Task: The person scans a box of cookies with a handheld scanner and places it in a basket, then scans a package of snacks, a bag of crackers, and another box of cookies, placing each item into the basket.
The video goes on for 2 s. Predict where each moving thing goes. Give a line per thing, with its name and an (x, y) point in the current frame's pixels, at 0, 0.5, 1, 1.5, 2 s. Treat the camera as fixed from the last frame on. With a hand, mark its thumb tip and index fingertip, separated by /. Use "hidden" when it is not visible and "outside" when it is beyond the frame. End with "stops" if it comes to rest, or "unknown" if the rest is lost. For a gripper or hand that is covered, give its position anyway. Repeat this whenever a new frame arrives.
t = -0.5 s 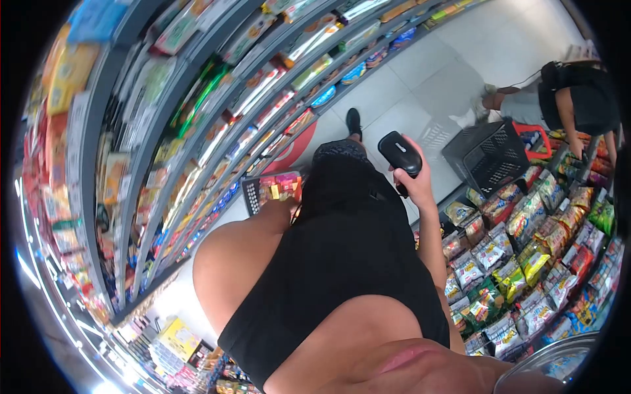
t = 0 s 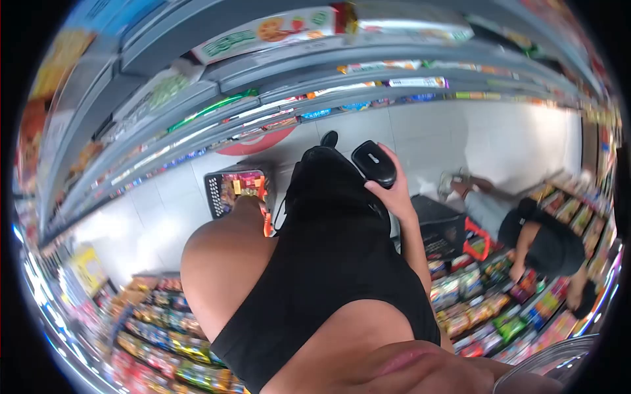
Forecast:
black handheld barcode scanner: (374, 164) (353, 149) (430, 138) (451, 147) (410, 159)
black shopping basket with orange handle, filled with snacks: (238, 191) (252, 201) (286, 197) (308, 195) (294, 201)
left hand: (268, 187)/(265, 187) (277, 189)/(271, 191) (325, 191)/(300, 198) (353, 186)/(325, 192) (346, 186)/(316, 194)
right hand: (364, 185)/(380, 146) (361, 173)/(343, 129) (438, 156)/(419, 125) (458, 161)/(441, 133) (420, 175)/(397, 147)

